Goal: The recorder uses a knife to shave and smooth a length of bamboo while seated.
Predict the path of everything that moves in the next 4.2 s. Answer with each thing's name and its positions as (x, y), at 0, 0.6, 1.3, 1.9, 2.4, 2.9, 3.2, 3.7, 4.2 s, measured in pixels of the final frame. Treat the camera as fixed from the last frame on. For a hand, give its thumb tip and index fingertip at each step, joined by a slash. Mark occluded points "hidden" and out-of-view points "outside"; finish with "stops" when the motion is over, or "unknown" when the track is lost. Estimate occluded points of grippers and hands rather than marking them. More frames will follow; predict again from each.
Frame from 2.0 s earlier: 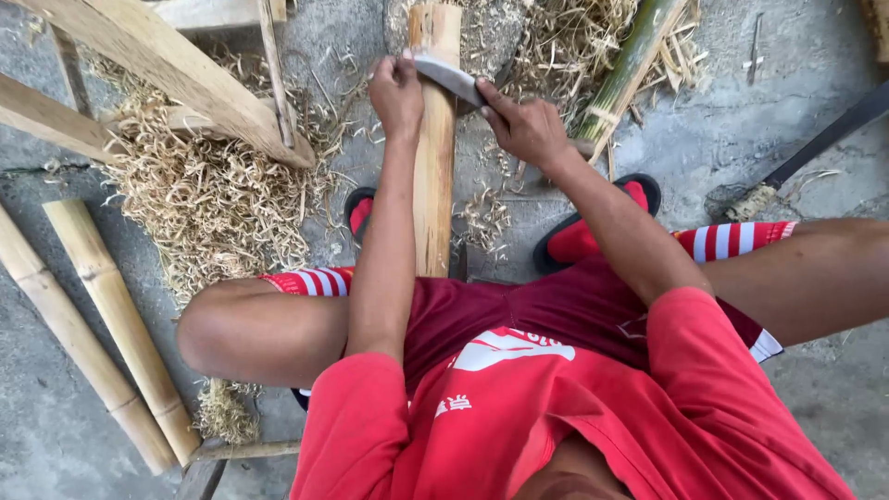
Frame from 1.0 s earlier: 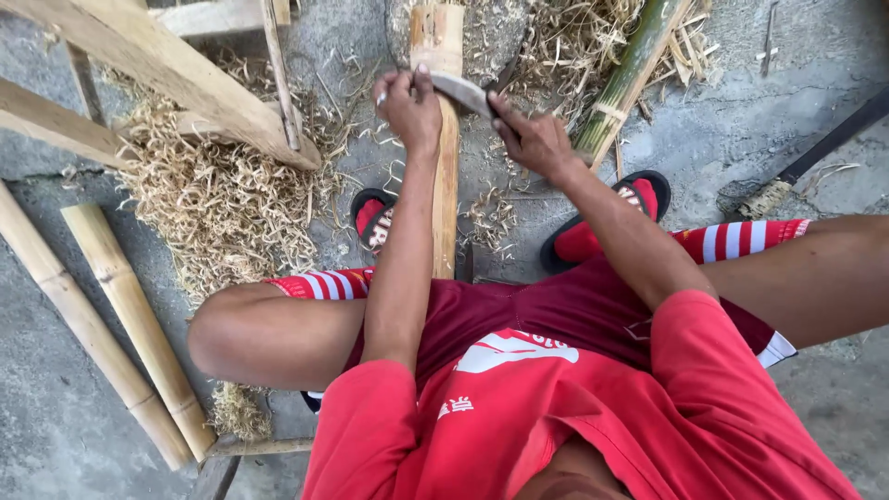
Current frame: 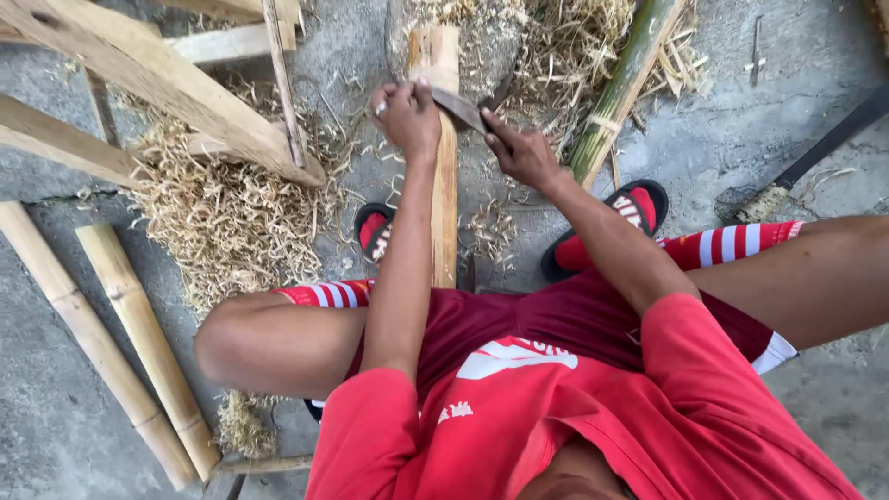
curved steel knife with wooden handle: (472, 114) (473, 115) (479, 98) (478, 86) (479, 71) (477, 81) (478, 84) (466, 55) (471, 43)
left hand: (426, 83)/(425, 92) (424, 74)/(419, 85) (411, 74)/(421, 92) (410, 63)/(424, 79) (415, 59)/(425, 74) (406, 52)/(420, 71) (412, 51)/(423, 70) (398, 30)/(409, 48) (404, 16)/(416, 31)
right hand: (488, 136)/(482, 109) (493, 129)/(486, 99) (491, 119)/(503, 82) (491, 110)/(506, 92) (487, 94)/(502, 78) (485, 98)/(501, 78) (487, 104)/(504, 87) (470, 68)/(488, 56) (481, 62)/(497, 52)

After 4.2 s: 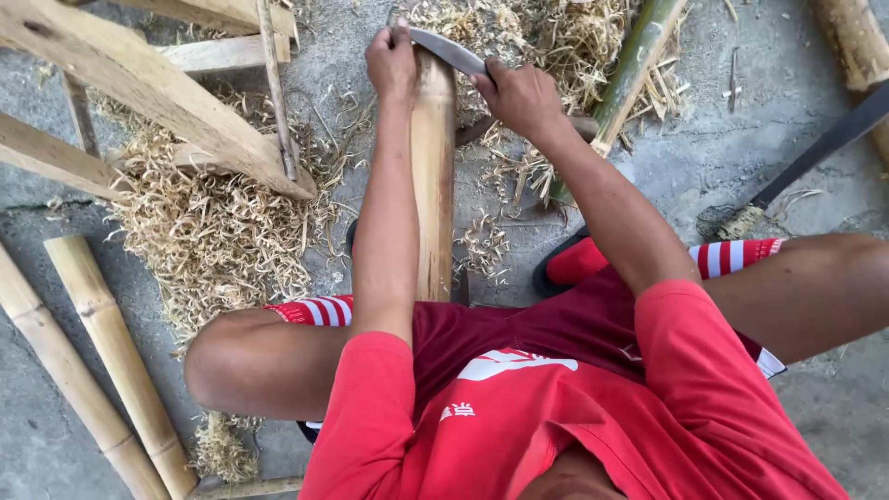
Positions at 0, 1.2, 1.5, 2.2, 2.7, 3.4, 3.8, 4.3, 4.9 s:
curved steel knife with wooden handle: (467, 61) (473, 104) (474, 87) (471, 72) (477, 97) (477, 83) stops
left hand: (401, 32)/(413, 48) (412, 60)/(416, 83) (408, 49)/(415, 66) (410, 36)/(416, 50) (420, 56)/(424, 77) (420, 32)/(421, 52) (424, 35)/(428, 56) (419, 46)/(425, 65) (414, 56)/(425, 69)
right hand: (478, 79)/(492, 71) (483, 118)/(496, 110) (482, 100)/(492, 97) (485, 93)/(494, 84) (492, 107)/(499, 104) (490, 93)/(496, 92) (491, 93)/(498, 96) stops

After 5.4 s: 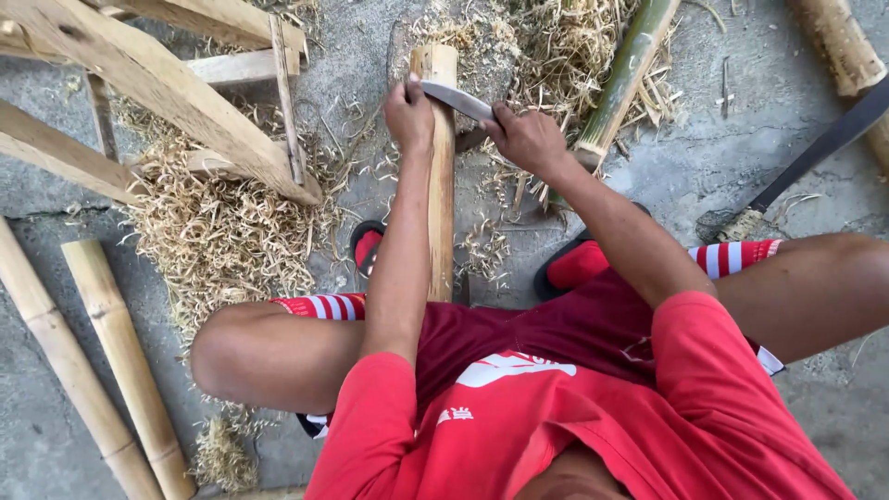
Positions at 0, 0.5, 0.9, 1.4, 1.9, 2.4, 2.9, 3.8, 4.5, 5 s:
curved steel knife with wooden handle: (474, 107) (479, 103) (482, 103) (464, 145) (464, 153) (464, 143) (466, 136) (465, 145) (464, 133) (466, 137)
pale shaved bamboo length: (442, 181) (442, 181) (430, 200) (427, 212) (432, 204) stops
left hand: (414, 82)/(421, 95) (421, 74)/(428, 91) (431, 125)/(399, 113) (450, 181)/(395, 154) (409, 128)/(410, 137) (407, 114)/(411, 121) (404, 109)/(410, 119) stops
right hand: (482, 121)/(495, 112) (488, 118)/(503, 110) (494, 128)/(499, 125) (477, 163)/(487, 147) (475, 174)/(486, 155) (474, 164)/(485, 152) (473, 150)/(485, 130) (480, 156)/(485, 147) (476, 154)/(482, 142) (478, 148)/(486, 143)

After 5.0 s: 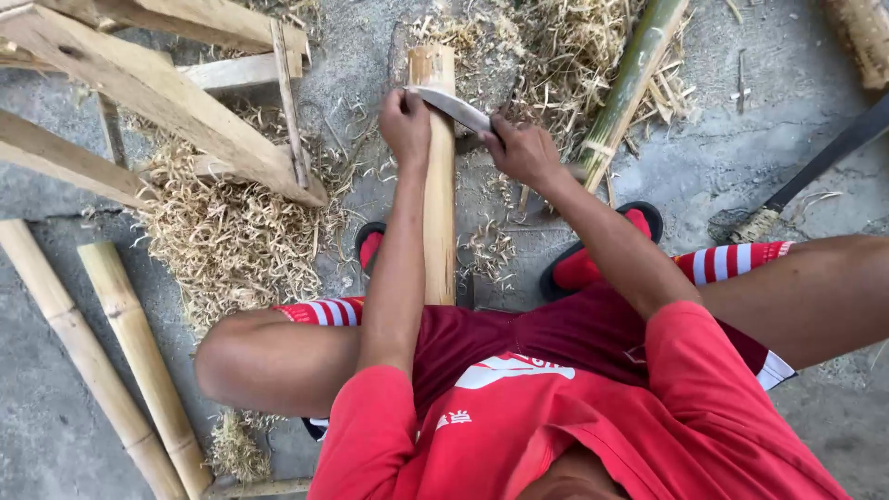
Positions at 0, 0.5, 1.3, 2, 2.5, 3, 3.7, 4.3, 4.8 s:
curved steel knife with wooden handle: (471, 118) (474, 113) (471, 96) (460, 78) (451, 86) (457, 104) (452, 68) (453, 99) (462, 54)
pale shaved bamboo length: (439, 183) (439, 183) (439, 174) (438, 172) (435, 166) stops
left hand: (413, 88)/(416, 94) (410, 98)/(416, 106) (468, 161)/(418, 145) (468, 164)/(424, 155) (470, 161)/(424, 151) (470, 159)/(420, 148) stops
right hand: (483, 129)/(491, 124) (483, 128)/(496, 107) (483, 108)/(505, 109) (473, 100)/(500, 95) (466, 90)/(490, 70) (469, 117)/(492, 97) (476, 97)/(497, 87) (464, 105)/(488, 76) (483, 85)/(499, 79)

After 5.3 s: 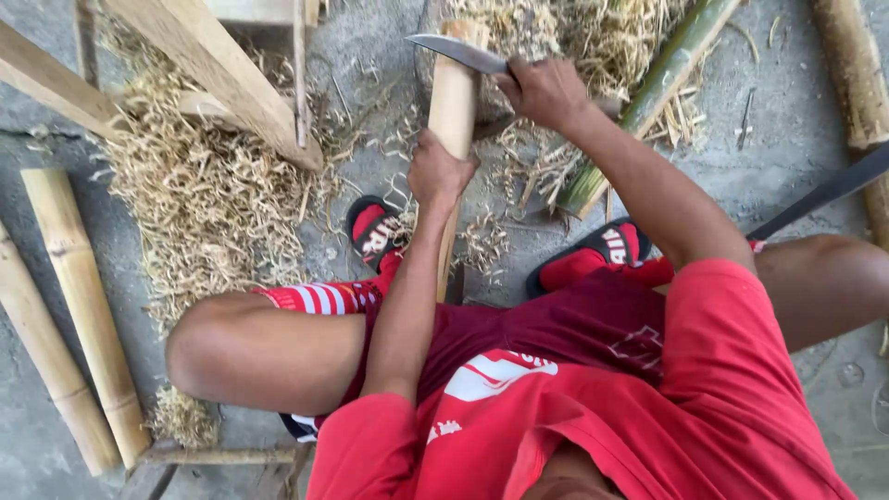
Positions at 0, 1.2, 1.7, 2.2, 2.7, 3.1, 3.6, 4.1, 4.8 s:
curved steel knife with wooden handle: (482, 60) (466, 106) (482, 59) (468, 104) (483, 66) (484, 85) (483, 60) (557, 31) (473, 102)
left hand: (471, 158)/(429, 140) (471, 164)/(430, 140) (471, 165)/(434, 142) (472, 166)/(437, 143) (471, 166)/(440, 138) (469, 165)/(443, 136) (470, 168)/(447, 144) (477, 166)/(444, 145) (477, 158)/(432, 138)
right hand: (501, 96)/(519, 94) (482, 115)/(503, 110) (496, 86)/(514, 87) (490, 95)/(508, 96) (502, 99)/(511, 94) (490, 124)/(507, 117) (495, 76)/(515, 79) (556, 26)/(556, 17) (488, 129)/(512, 115)

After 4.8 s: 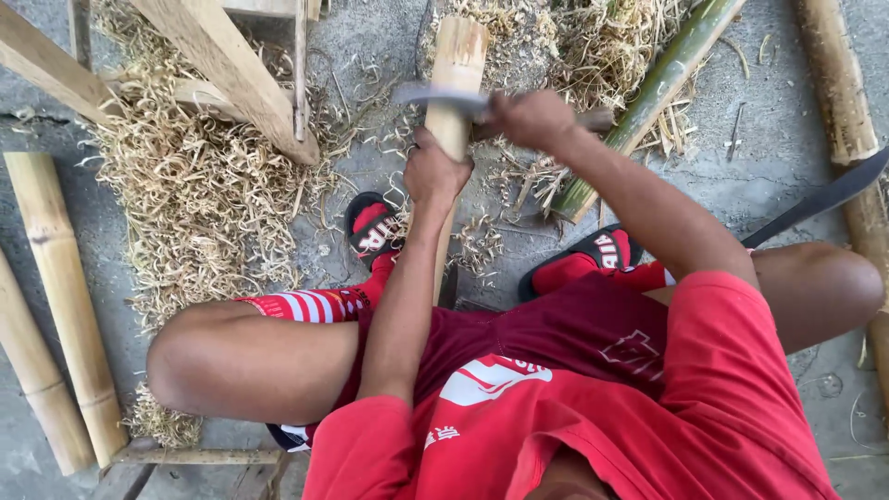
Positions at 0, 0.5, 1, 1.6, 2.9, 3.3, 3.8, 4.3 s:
curved steel knife with wooden handle: (465, 100) (495, 49) (479, 72) (480, 65) (492, 46) (485, 73) (478, 82) (471, 115)
right hand: (480, 128)/(503, 115) (503, 103)/(513, 99) (490, 96)/(508, 87) (494, 102)/(516, 122) (504, 61)/(519, 74) (498, 113)/(513, 111) (501, 82)/(516, 90) (487, 120)/(504, 112)

